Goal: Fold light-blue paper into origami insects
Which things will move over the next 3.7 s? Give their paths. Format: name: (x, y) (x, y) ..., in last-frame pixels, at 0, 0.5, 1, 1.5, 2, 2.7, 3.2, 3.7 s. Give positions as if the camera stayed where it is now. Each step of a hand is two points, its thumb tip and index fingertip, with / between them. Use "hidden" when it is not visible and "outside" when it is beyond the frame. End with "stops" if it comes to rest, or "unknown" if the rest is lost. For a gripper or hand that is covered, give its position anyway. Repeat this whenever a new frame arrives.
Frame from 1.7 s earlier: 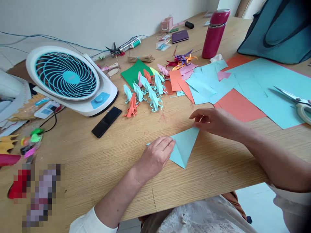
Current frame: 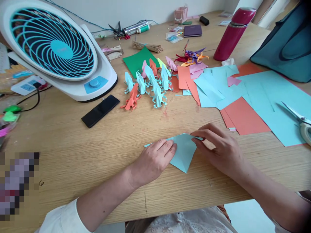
left hand: (171, 155)/(177, 147) (168, 148)/(175, 142) (168, 146)/(174, 140) (169, 146)/(174, 141) (176, 153)/(174, 141) (176, 155)/(174, 140) (176, 155)/(175, 141) (176, 156)/(175, 143)
right hand: (198, 139)/(191, 137) (197, 146)/(184, 143) (196, 146)/(185, 143) (192, 154)/(184, 153) (194, 160)/(184, 156) (197, 161)/(184, 159) stops

